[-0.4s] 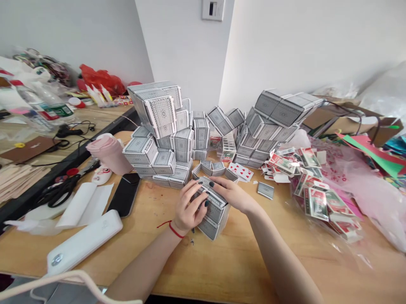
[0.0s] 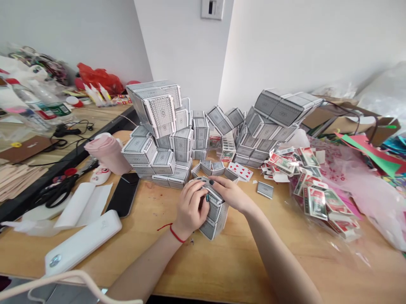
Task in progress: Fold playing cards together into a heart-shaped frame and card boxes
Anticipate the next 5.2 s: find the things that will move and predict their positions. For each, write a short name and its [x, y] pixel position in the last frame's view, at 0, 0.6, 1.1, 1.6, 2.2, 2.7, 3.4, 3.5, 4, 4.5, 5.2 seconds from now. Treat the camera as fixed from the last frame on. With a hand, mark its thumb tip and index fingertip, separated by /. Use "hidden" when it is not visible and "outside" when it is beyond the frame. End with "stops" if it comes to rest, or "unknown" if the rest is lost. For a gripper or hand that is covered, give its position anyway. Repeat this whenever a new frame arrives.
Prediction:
heart-shaped playing card box: [213, 211] [213, 212] [214, 210] [214, 206] [213, 208] [223, 225] [212, 223] [212, 222] [214, 196] [213, 198] [208, 202]
heart-shaped playing card frame: [214, 172] [214, 172] [214, 172] [214, 172] [214, 172] [214, 172] [220, 183] [228, 183] [253, 176] [257, 179] [257, 179]
left hand: [204, 200]/[209, 194] [205, 202]/[206, 197] [207, 202]/[206, 182] [210, 207]/[208, 192] [210, 202]/[204, 201] [197, 200]/[210, 187] [201, 206]/[210, 191] [200, 204]/[210, 189] [198, 187]/[198, 171] [208, 192]/[202, 171] [206, 189]/[204, 174]
right hand: [211, 183]/[204, 181] [213, 187]/[203, 178] [217, 192]/[212, 184] [218, 210]/[216, 191] [215, 204]/[209, 185] [221, 205]/[211, 195] [243, 181]/[238, 177] [254, 179]/[249, 174] [266, 179]/[265, 175] [231, 185]/[220, 185] [220, 193]/[214, 187]

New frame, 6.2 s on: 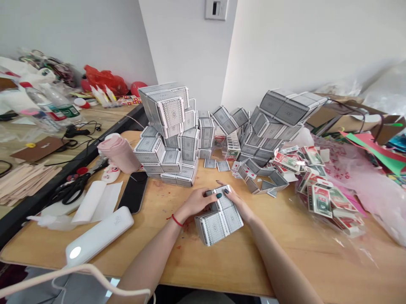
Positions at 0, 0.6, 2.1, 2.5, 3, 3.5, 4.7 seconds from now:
heart-shaped playing card box: [219, 217] [218, 220] [221, 191] [223, 191] [225, 189] [226, 192] [217, 192]
left hand: [218, 196]/[213, 201] [220, 205]/[218, 204] [217, 207]/[211, 179] [218, 204]/[215, 183] [218, 201]/[209, 180] [216, 198]/[211, 185] [216, 201]/[201, 173]
right hand: [226, 193]/[219, 187] [223, 197]/[220, 189] [220, 202]/[231, 181] [221, 201]/[231, 180] [225, 199]/[227, 184] [225, 198]/[227, 185] [229, 205]/[234, 184]

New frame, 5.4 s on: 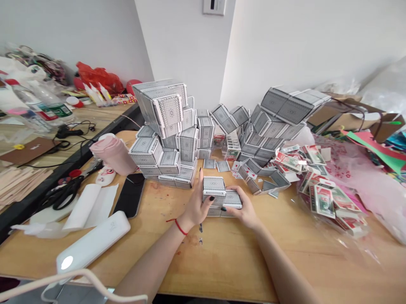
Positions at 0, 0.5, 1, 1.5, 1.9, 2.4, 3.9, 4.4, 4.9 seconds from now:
heart-shaped playing card box: [220, 197] [225, 196] [225, 201] [224, 200] [222, 204] [223, 203] [226, 187] [226, 200] [224, 199]
left hand: [213, 199]/[202, 171] [220, 209]/[220, 192] [218, 214]/[222, 199] [221, 213]/[221, 199] [227, 222]/[218, 191] [227, 217]/[219, 192] [216, 191]/[211, 178] [207, 193]/[212, 188] [206, 189]/[212, 183]
right hand: [224, 208]/[228, 191] [229, 208]/[230, 184] [227, 213]/[229, 188] [226, 212]/[228, 188] [223, 217]/[226, 191] [224, 216]/[225, 192] [235, 190]/[231, 188] [226, 199]/[221, 195] [225, 200]/[220, 196]

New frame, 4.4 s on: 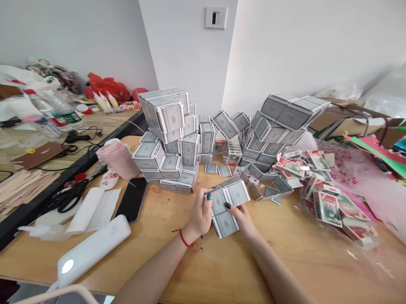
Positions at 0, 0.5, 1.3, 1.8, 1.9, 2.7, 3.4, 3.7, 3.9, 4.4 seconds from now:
heart-shaped playing card box: [227, 205] [225, 204] [230, 195] [228, 191] [228, 191] [224, 189] [224, 186] [229, 197] [230, 195] [230, 201]
left hand: [208, 198]/[213, 193] [206, 193]/[213, 188] [222, 200]/[222, 201] [218, 196]/[220, 197] [217, 196]/[219, 197] [209, 188]/[208, 180] [215, 196]/[207, 180] [217, 205]/[219, 193] [210, 195]/[214, 181] [218, 201]/[213, 182]
right hand: [226, 204]/[222, 201] [225, 206]/[221, 201] [232, 198]/[226, 194] [244, 192]/[237, 186] [244, 192]/[238, 186] [246, 190]/[240, 184] [243, 195]/[238, 186] [251, 189]/[241, 184] [246, 193]/[240, 186] [240, 197]/[241, 185]

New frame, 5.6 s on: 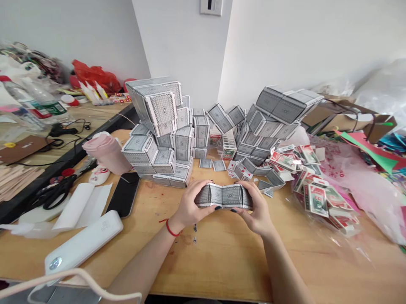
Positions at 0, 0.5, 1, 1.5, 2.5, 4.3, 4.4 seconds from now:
heart-shaped playing card box: [223, 196] [222, 186] [218, 201] [218, 201] [221, 188] [219, 185] [209, 187]
left hand: [216, 206]/[214, 184] [214, 195]/[205, 172] [207, 187]/[210, 179] [211, 194]/[202, 174] [214, 192]/[203, 172] [204, 193]/[203, 175] [191, 184]/[189, 168]
right hand: [233, 207]/[236, 185] [240, 192]/[240, 180] [220, 206]/[217, 197] [220, 202]/[218, 196] [232, 191]/[229, 183] [244, 190]/[238, 185] [239, 191]/[231, 190]

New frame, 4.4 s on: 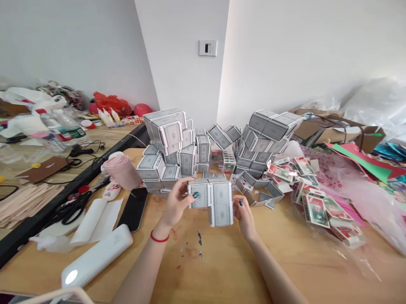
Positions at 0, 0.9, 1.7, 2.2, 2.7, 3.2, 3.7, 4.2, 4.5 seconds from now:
heart-shaped playing card box: [213, 199] [186, 163] [179, 171] stops
heart-shaped playing card frame: [259, 189] [259, 189] [259, 189] [259, 189] [259, 189] [248, 193] [221, 212] stops
left hand: [196, 196]/[194, 182] [172, 168]/[167, 153] [160, 179]/[138, 159] [163, 180]/[135, 162] [153, 192]/[142, 180] [207, 214]/[214, 208] [201, 198]/[204, 190] [205, 192]/[211, 192] [205, 196]/[210, 192]
right hand: [240, 202]/[233, 202] [224, 206]/[222, 213] [213, 202]/[212, 190] [195, 199]/[195, 181] [237, 203]/[237, 188] [249, 212]/[242, 212] [250, 203]/[244, 201] [243, 192]/[227, 193] [242, 193]/[227, 196]

